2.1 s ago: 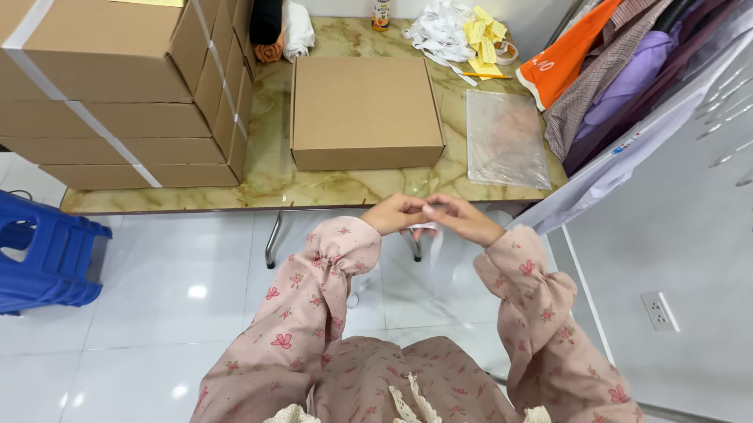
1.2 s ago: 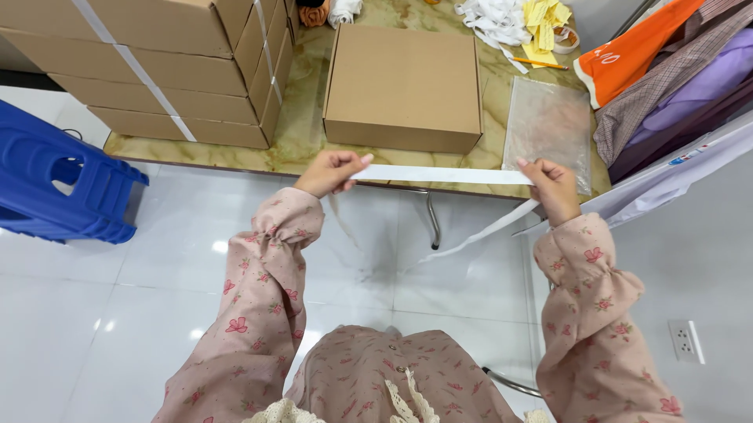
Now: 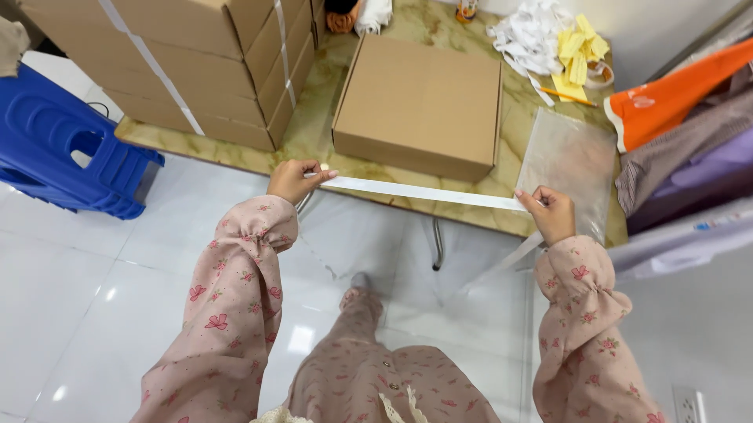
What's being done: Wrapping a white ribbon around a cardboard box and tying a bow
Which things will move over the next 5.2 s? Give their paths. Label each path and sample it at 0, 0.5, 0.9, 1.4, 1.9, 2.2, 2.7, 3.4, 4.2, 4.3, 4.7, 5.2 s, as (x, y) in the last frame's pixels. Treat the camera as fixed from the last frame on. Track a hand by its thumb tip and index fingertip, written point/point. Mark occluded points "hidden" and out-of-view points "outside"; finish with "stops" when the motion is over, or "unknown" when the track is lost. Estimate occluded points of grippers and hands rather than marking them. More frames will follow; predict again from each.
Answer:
flat brown cardboard box: (419, 106) (419, 106) (419, 106) (419, 106) (419, 106) (403, 99) (404, 93) outside outside outside outside outside
long white ribbon: (424, 193) (405, 124) (403, 105) (404, 98) (405, 108) (406, 106) (408, 108) (489, 92) (471, 97) (472, 94) (474, 87) (473, 86)
left hand: (335, 172)/(318, 183) (337, 96)/(322, 105) (343, 83)/(329, 89) (342, 77)/(329, 88) (331, 79)/(334, 91) (329, 78)/(334, 90) (332, 93)/(331, 100) (329, 45)/(336, 54) (332, 47)/(338, 51) (333, 48)/(338, 51) (351, 48)/(354, 48) (353, 48)/(355, 49)
right hand: (519, 192)/(531, 208) (482, 135)/(496, 145) (471, 112)/(480, 114) (478, 108)/(488, 116) (485, 121)/(482, 129) (486, 123)/(485, 128) (480, 123)/(475, 129) (504, 64)/(502, 70) (493, 64)/(494, 69) (495, 63)/(494, 69) (492, 61)/(488, 64) (494, 66)/(486, 70)

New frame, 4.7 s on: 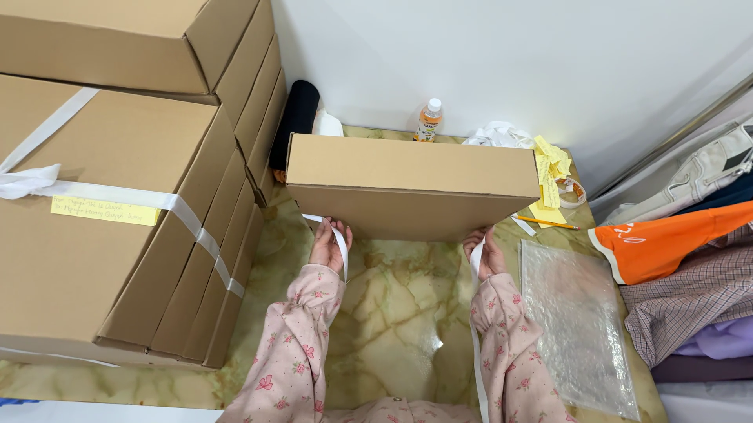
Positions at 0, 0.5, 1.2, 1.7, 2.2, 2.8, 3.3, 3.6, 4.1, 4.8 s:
flat brown cardboard box: (411, 187) (410, 170) stops
long white ribbon: (476, 258) (474, 254) (465, 258) (453, 251) (434, 247) (398, 234) (403, 229) (407, 227) (410, 228) (397, 220)
left hand: (325, 220)/(329, 216) (328, 219)/(330, 217) (335, 218)/(339, 218) (354, 218)/(359, 217) (378, 220)/(383, 222) (404, 219)/(400, 224) (386, 211)/(386, 212) (318, 200)/(324, 195) (344, 203)/(350, 201) (398, 203)/(396, 204)
right hand: (491, 226)/(486, 227) (492, 226)/(483, 228) (488, 225)/(479, 238) (468, 225)/(464, 227) (443, 224)/(435, 222) (395, 239)/(400, 237) (400, 229)/(401, 230) (406, 227)/(407, 228) (407, 230)/(408, 230) (399, 234)/(404, 224)

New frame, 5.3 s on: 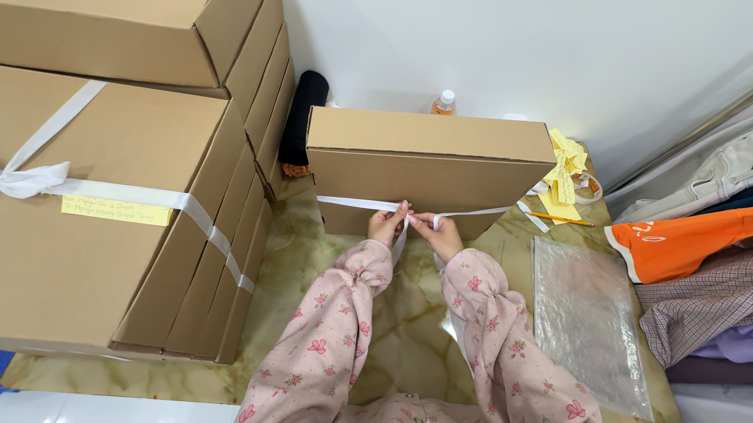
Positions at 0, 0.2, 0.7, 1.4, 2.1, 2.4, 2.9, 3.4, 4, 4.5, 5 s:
long white ribbon: (407, 216) (408, 215) (407, 221) (410, 220) (417, 227) (419, 230) (417, 226) stops
left hand: (408, 200)/(409, 203) (408, 200)/(412, 205) (411, 201)/(414, 205) (407, 211)/(407, 208) (437, 218)/(436, 228) (429, 219)/(430, 232) (425, 216)/(427, 230) (422, 211)/(427, 222) (429, 213)/(426, 218) stops
right hand: (410, 218)/(410, 217) (413, 217)/(410, 217) (409, 225)/(410, 224) (415, 223)/(418, 229) (402, 240)/(402, 248) (418, 264)/(427, 253) (492, 209)/(480, 211) (488, 214)/(470, 212) (425, 209)/(425, 209) (403, 230)/(397, 240) (395, 233)/(390, 241)

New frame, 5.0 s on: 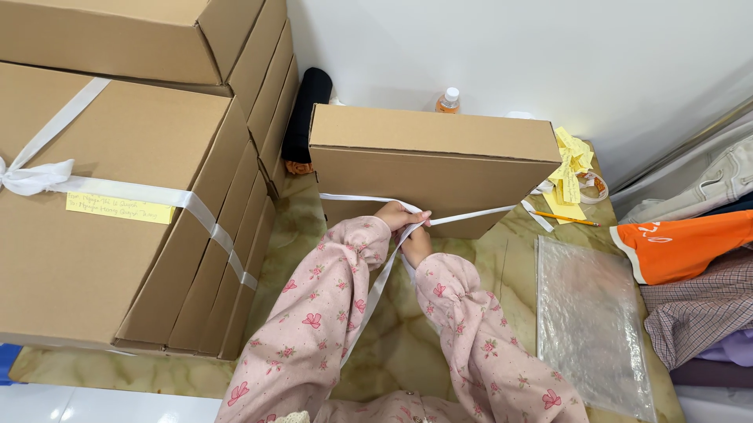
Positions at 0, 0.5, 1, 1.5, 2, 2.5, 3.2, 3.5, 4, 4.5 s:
long white ribbon: (420, 222) (417, 219) (421, 216) (421, 220) (428, 217) (433, 216) (422, 214) (427, 217) (432, 213) (437, 209)
left hand: (430, 216)/(428, 222) (429, 211)/(423, 215) (430, 206)/(423, 212) (428, 209)/(419, 214) (436, 208)/(424, 212) (439, 208)/(428, 213) (411, 211)/(407, 210) (365, 212)/(365, 222) (384, 227)/(382, 226) (414, 205)/(421, 209)
right hand: (398, 233)/(393, 240) (433, 232)/(426, 231) (434, 214)/(429, 234) (498, 270)/(499, 269) (555, 302)/(574, 285) (436, 212)/(430, 219) (434, 210)/(438, 218) (436, 213)/(442, 220) (439, 208)/(444, 214) (441, 205)/(444, 212)

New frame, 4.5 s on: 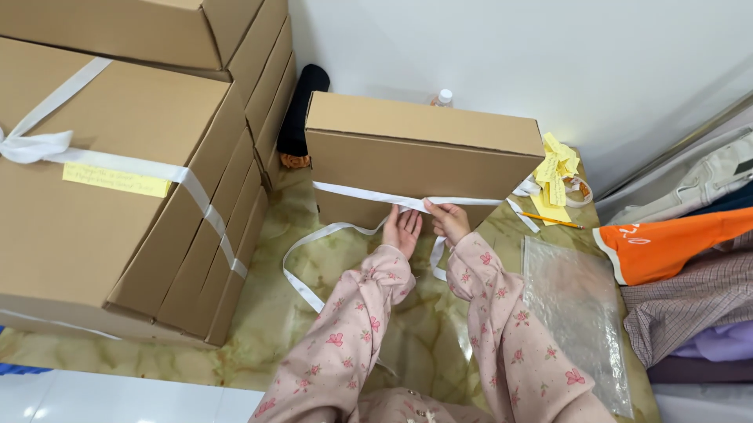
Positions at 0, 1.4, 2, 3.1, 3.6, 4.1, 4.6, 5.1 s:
flat brown cardboard box: (420, 159) (420, 159) (420, 159) (442, 172) (413, 188) (392, 275) (439, 300) (430, 279)
long white ribbon: (419, 204) (422, 204) (427, 203) (431, 210) (376, 193) (341, 244) (364, 264) (390, 305)
left hand: (397, 200)/(404, 205) (450, 119)/(439, 135) (448, 103)/(444, 113) (460, 182)/(452, 121) (408, 239)/(402, 149) (350, 324)/(356, 254) (372, 339)/(381, 272) (400, 334)/(410, 306)
right hand: (422, 200)/(425, 207) (412, 224)/(409, 224) (426, 282)/(419, 275) (431, 273)/(413, 269) (444, 244)/(444, 247) (458, 252)/(459, 258) (514, 226)/(515, 235) (467, 192)/(469, 195)

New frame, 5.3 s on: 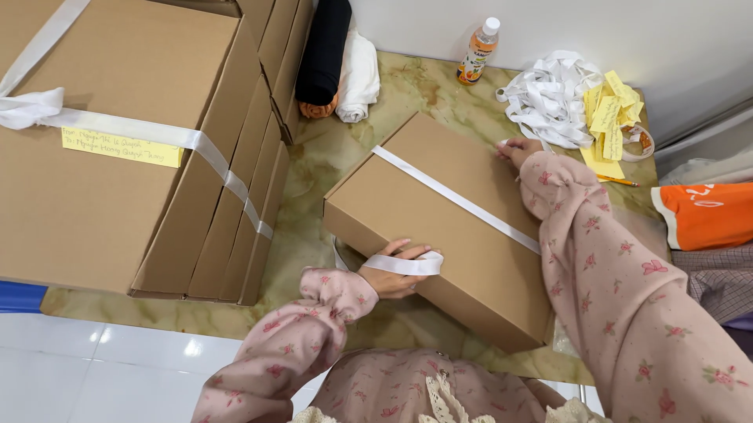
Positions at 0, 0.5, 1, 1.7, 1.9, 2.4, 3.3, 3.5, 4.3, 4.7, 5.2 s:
flat brown cardboard box: (445, 229) (450, 232) (450, 232) (458, 246) (447, 238) (428, 228) stops
long white ribbon: (412, 266) (430, 235) (441, 220) (450, 203) (447, 206) (438, 212) (434, 205) (435, 206) (437, 202) (432, 204) (439, 205)
left hand: (419, 288)/(432, 271) (436, 264)/(448, 245) (494, 162)/(496, 160) (452, 147)/(448, 139) (424, 152)/(421, 141) (433, 187)/(437, 164) (440, 156)/(444, 154) (446, 152)/(449, 148) (445, 157)/(456, 154) (435, 173)/(442, 161) (439, 187)/(444, 168)
right hand: (496, 142)/(500, 146) (496, 150)/(503, 150) (482, 177)/(489, 172) (454, 184)/(458, 177) (447, 182)/(447, 178) (434, 185)/(434, 180) (430, 184)/(430, 174) (433, 184)/(434, 171) (434, 178)/(454, 157) (427, 175)/(436, 173) (438, 172)/(440, 172)

